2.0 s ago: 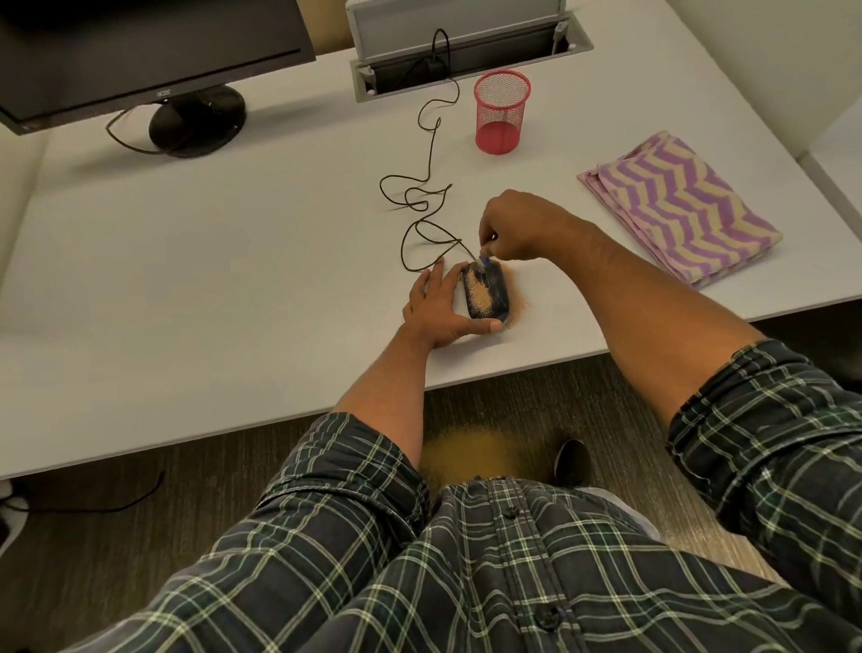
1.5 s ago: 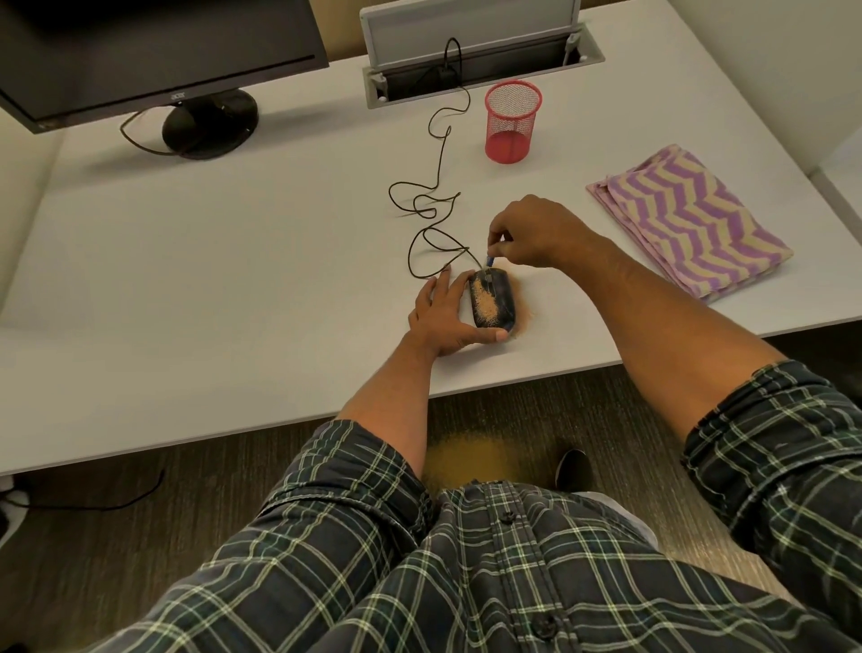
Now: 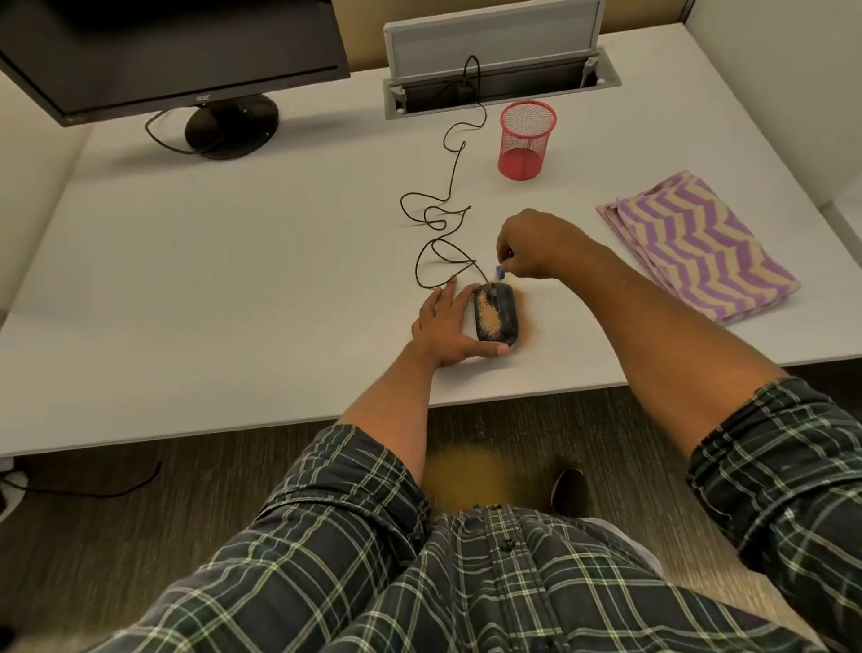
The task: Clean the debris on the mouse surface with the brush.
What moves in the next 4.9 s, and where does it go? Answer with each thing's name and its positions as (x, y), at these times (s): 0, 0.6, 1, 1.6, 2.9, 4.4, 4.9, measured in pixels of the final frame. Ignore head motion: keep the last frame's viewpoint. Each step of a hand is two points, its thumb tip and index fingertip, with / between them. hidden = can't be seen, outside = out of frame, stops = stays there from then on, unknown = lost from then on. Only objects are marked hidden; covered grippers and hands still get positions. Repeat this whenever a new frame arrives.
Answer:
small blue brush: (501, 271) (506, 275) (502, 291) (499, 296) (507, 293) (505, 289) (509, 304)
right hand: (505, 272)/(507, 266) (510, 279)/(512, 274) (511, 284)/(508, 280) (507, 287)/(505, 281) (514, 288)/(519, 288) (509, 282)/(516, 283) (517, 292)/(524, 292)

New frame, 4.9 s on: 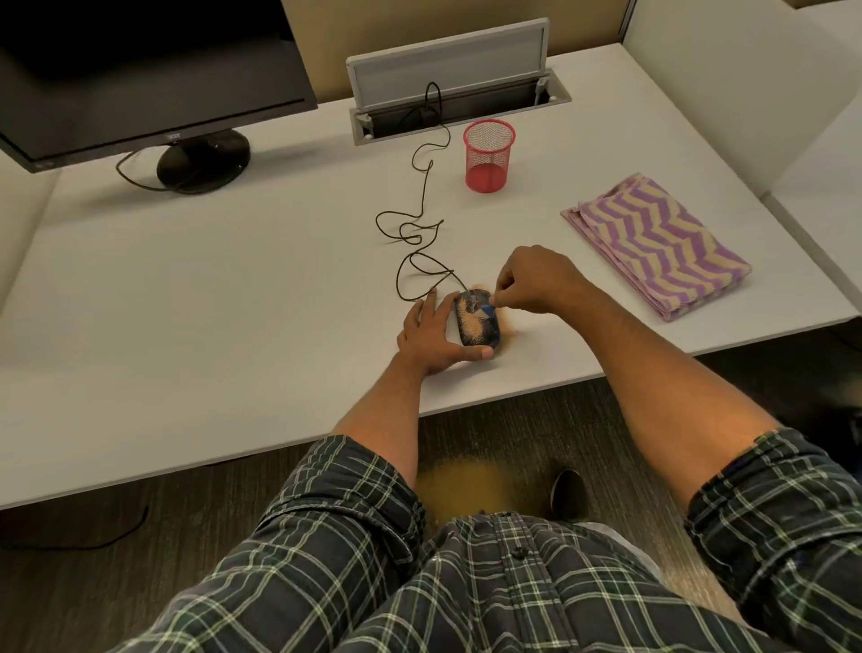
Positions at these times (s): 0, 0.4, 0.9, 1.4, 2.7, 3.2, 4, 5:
small blue brush: (488, 308) (480, 297) (478, 299) (484, 293) (487, 301) (493, 288) (489, 288) (486, 288)
right hand: (494, 296)/(501, 296) (488, 287)/(495, 290) (485, 290)/(493, 293) (492, 286)/(500, 289) (495, 292)/(500, 293) (505, 280)/(508, 288) (497, 273)/(508, 286) (501, 281)/(502, 284)

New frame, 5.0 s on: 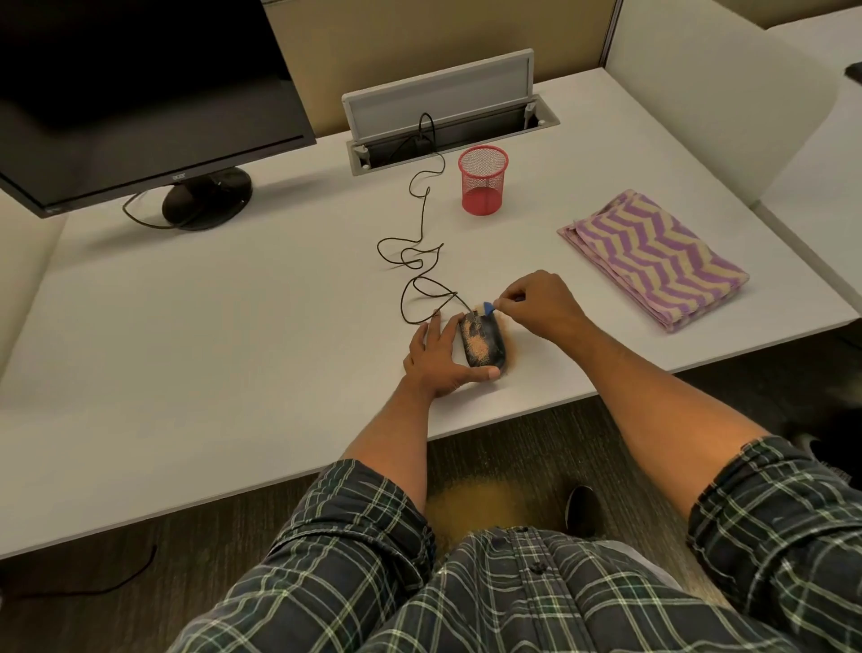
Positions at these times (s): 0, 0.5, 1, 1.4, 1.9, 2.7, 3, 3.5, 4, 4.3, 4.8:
small blue brush: (489, 308) (490, 306) (496, 318) (488, 320) (481, 320) (482, 317) (483, 315) (478, 319) (476, 318) (480, 325) (483, 325)
right hand: (503, 301)/(504, 304) (503, 304)/(503, 310) (508, 311)/(510, 314) (499, 316)/(498, 316) (489, 314)/(492, 312) (489, 307)/(490, 304) (491, 308)/(494, 303) (488, 314)/(491, 310) stops

